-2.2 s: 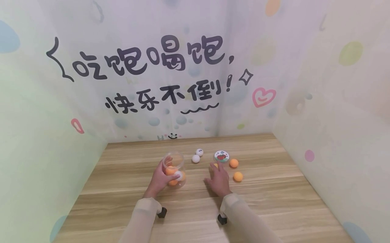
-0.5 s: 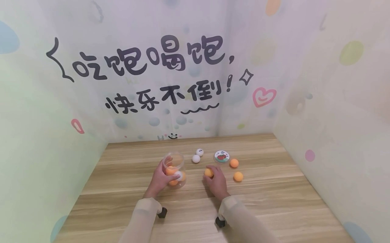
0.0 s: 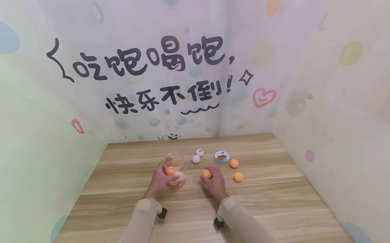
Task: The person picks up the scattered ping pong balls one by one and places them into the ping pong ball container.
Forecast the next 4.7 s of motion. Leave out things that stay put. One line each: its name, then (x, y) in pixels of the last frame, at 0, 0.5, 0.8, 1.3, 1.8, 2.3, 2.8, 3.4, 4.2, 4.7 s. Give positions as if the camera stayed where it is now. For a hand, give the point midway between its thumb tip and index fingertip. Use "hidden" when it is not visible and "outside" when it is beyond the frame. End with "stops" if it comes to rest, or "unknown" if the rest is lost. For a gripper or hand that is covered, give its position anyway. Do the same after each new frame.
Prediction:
orange ping pong ball: (207, 173) (205, 174) (203, 173) (199, 172) (196, 170) (191, 167) (187, 166) (187, 162) (180, 160) (178, 160)
right hand: (202, 172) (200, 172) (198, 171) (192, 169) (190, 168) (188, 164) (182, 164) (184, 161) (178, 158) (176, 158)

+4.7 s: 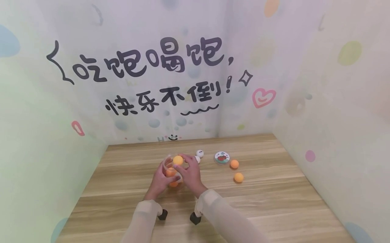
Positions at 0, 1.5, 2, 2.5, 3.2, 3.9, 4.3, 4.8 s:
right hand: (176, 159) (177, 163) (181, 165) (182, 166) (185, 170) (191, 170) (194, 170) (198, 171)

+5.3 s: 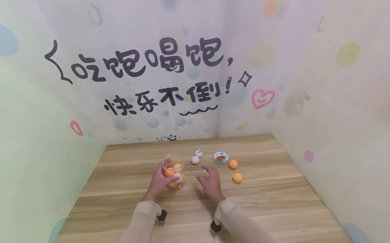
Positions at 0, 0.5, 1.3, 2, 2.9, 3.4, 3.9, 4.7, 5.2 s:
orange ping pong ball: (238, 178) (238, 178) (238, 178) (238, 178) (238, 178) hidden hidden hidden (224, 175)
right hand: (199, 170) (201, 171) (202, 170) (205, 169) (215, 168) (218, 168) (220, 169) (221, 172) (221, 173)

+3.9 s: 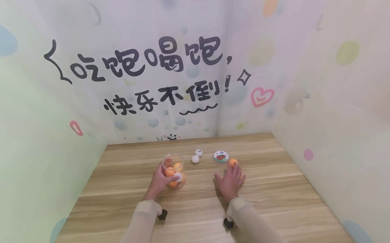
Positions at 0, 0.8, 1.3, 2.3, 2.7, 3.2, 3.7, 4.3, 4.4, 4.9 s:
orange ping pong ball: hidden hidden (224, 173) (220, 176) (219, 176) (218, 176) (216, 174) (212, 175) stops
right hand: (221, 167) (221, 170) (221, 172) (217, 173) (216, 174) (214, 173) (212, 172) (207, 172) (207, 172) (206, 169)

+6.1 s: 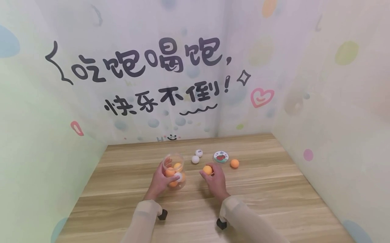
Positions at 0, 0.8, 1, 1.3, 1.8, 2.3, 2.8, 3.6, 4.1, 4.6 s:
orange ping pong ball: (208, 170) (204, 168) (203, 168) (201, 167) (198, 166) (196, 166) (192, 165) (187, 164) (185, 162) (183, 161)
right hand: (203, 168) (199, 165) (198, 165) (197, 164) (193, 164) (192, 161) (188, 163) (185, 163) (183, 161) (181, 160)

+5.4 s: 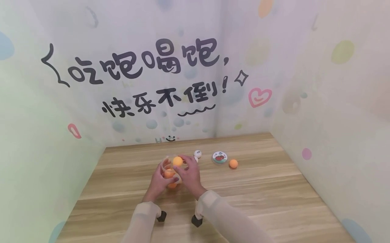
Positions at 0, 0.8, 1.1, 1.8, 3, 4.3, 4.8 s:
orange ping pong ball: (177, 162) (176, 162) (176, 163) (172, 174) stops
right hand: (176, 160) (175, 160) (175, 160) (175, 161) (180, 163) (185, 167) (188, 168)

